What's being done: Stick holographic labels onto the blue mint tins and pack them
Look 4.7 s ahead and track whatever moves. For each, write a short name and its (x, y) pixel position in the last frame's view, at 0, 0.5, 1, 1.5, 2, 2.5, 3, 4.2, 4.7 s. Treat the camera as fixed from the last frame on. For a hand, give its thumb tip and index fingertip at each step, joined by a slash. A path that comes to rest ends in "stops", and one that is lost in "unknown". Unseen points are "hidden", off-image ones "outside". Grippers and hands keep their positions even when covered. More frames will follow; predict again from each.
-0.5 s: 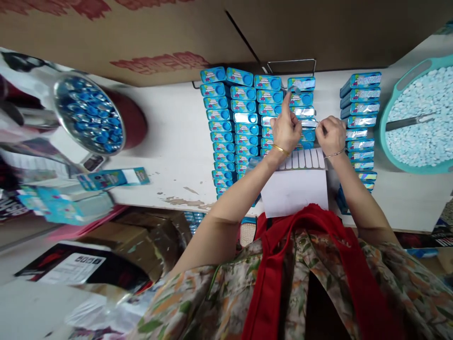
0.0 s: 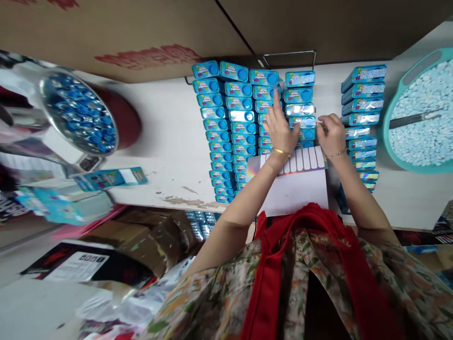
white label backing sheet: (293, 184) (293, 184) (293, 184) (293, 184) (293, 184) (286, 179) (279, 199) (291, 191) (289, 190)
holographic label strip: (281, 87) (291, 98) (308, 103) (305, 93) (302, 96) (300, 92) stops
holographic label strip: hidden hidden hidden hidden hidden hidden hidden (255, 135) (257, 152)
left hand: (301, 119)/(279, 90) (299, 116)/(286, 99) (300, 95)/(295, 99) unknown
right hand: (317, 124)/(314, 122) (317, 117)/(310, 113) (323, 95)/(312, 105) (315, 84)/(313, 93) (313, 94)/(310, 94) (325, 119)/(319, 112) (260, 175)/(255, 162) (263, 157)/(273, 162) (261, 154)/(271, 159)

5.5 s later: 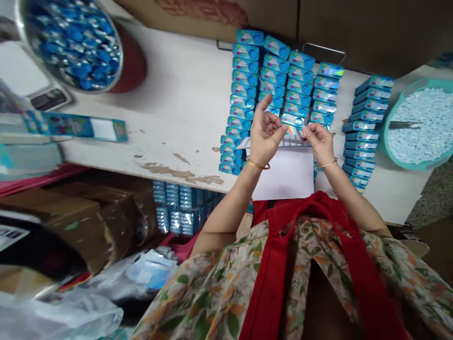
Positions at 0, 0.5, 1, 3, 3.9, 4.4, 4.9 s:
white label backing sheet: (285, 171) (285, 171) (285, 171) (285, 171) (257, 158) (162, 202) (143, 204)
holographic label strip: (273, 98) (323, 91) hidden (314, 130) hidden hidden hidden
holographic label strip: (295, 131) (327, 120) (322, 122) (318, 121) hidden hidden hidden
left hand: (288, 125)/(270, 89) (324, 112)/(317, 89) unknown
right hand: (307, 125)/(304, 133) (333, 115)/(331, 121) (330, 120)/(328, 117) (320, 131)/(322, 126) (292, 131)/(302, 109) (311, 165)/(319, 134) (253, 145)/(260, 133)

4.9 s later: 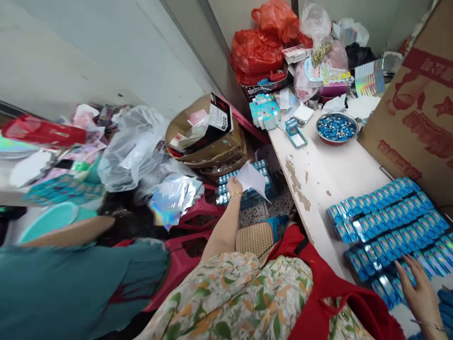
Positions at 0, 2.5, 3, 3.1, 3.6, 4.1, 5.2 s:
holographic label sheet: hidden (291, 103) (313, 67) (326, 63) (312, 182) (311, 183) (323, 175)
left hand: (243, 179)/(237, 178) (285, 115)/(288, 116) (297, 79)/(299, 86) (306, 77)/(309, 90) (325, 208)/(326, 204) (318, 206)/(324, 199) (303, 182)/(297, 190)
right hand: (396, 271)/(396, 260) (323, 198)/(322, 199) (323, 196)/(324, 197) (322, 194)/(323, 195) (317, 216)/(322, 218) (312, 207)/(316, 216) (341, 173)/(339, 176)

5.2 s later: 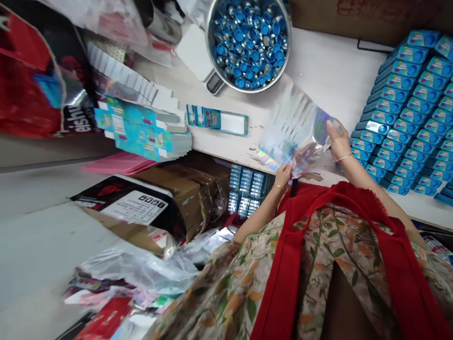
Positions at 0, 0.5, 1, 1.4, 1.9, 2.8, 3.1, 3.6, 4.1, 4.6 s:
holographic label sheet: (306, 134) (260, 123) (424, 235) outside (411, 198) (375, 161) (378, 158) (374, 153) (374, 153) (377, 151)
holographic label sheet: (277, 142) (292, 141) stops
holographic label strip: hidden hidden hidden hidden hidden hidden hidden outside (439, 139) outside
left hand: (293, 160)/(295, 171) (264, 146)/(261, 136) outside outside outside/(443, 164) (407, 125)/(391, 130) (412, 125)/(403, 119) (419, 123)/(412, 121) (417, 146)/(409, 147) (438, 147)/(424, 152)
right hand: (329, 122)/(325, 120) (352, 168)/(369, 150) outside outside outside (427, 126)/(416, 137) (438, 124)/(418, 135) (441, 116)/(415, 131) (429, 115)/(409, 130) outside/(425, 154)

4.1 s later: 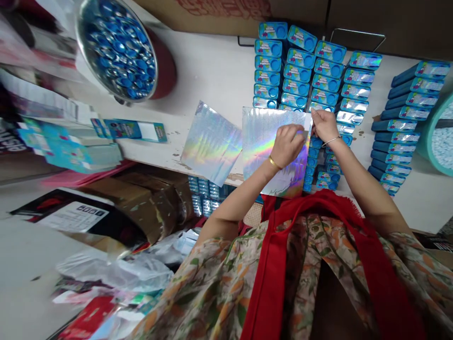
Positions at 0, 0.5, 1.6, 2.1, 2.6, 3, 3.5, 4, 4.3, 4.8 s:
holographic label strip: (306, 132) (322, 150) (339, 140) (340, 140) stops
holographic label strip: hidden hidden hidden hidden (302, 116) (302, 152) (331, 155) (342, 153) stops
left hand: (305, 140)/(304, 141) (316, 141)/(306, 147) (337, 136)/(331, 129) (302, 116)/(298, 108) (302, 116)/(302, 115) (296, 150)/(292, 153) (318, 148)/(313, 152) (334, 149)/(328, 153) (334, 148)/(329, 150) (331, 140)/(326, 139)
right hand: (309, 105)/(310, 123) (334, 146)/(324, 148) (347, 137)/(345, 138) (320, 118)/(318, 110) (302, 110)/(304, 115) (307, 110)/(307, 108) (347, 152)/(339, 155) (353, 152)/(349, 159) (349, 149)/(348, 155) unknown

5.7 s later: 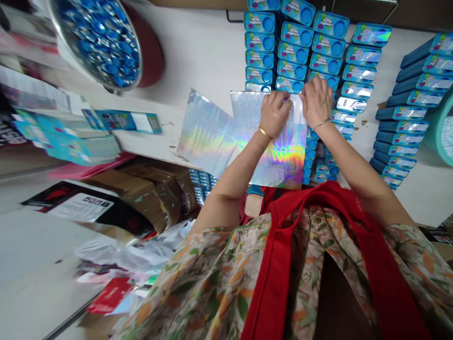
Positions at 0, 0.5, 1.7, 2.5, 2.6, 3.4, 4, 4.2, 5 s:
holographic label strip: (291, 102) (291, 137) (339, 150) hidden hidden (339, 153) stops
holographic label strip: hidden hidden hidden (283, 102) (283, 100) (294, 146) (343, 165) (344, 163) (336, 160)
left hand: (294, 105)/(290, 105) (286, 130)/(277, 138) (341, 147)/(329, 141) (286, 97)/(285, 100) (285, 99)/(285, 102) (281, 140)/(277, 146) (334, 157)/(328, 159) (339, 156)/(330, 159) (298, 113)/(295, 107)
right hand: (290, 91)/(299, 96) (317, 99)/(305, 105) (344, 144)/(343, 145) (287, 90)/(290, 90) (288, 90)/(290, 89) (319, 122)/(299, 129) (352, 160)/(350, 166) (352, 158)/(349, 162) (353, 128)/(349, 121)

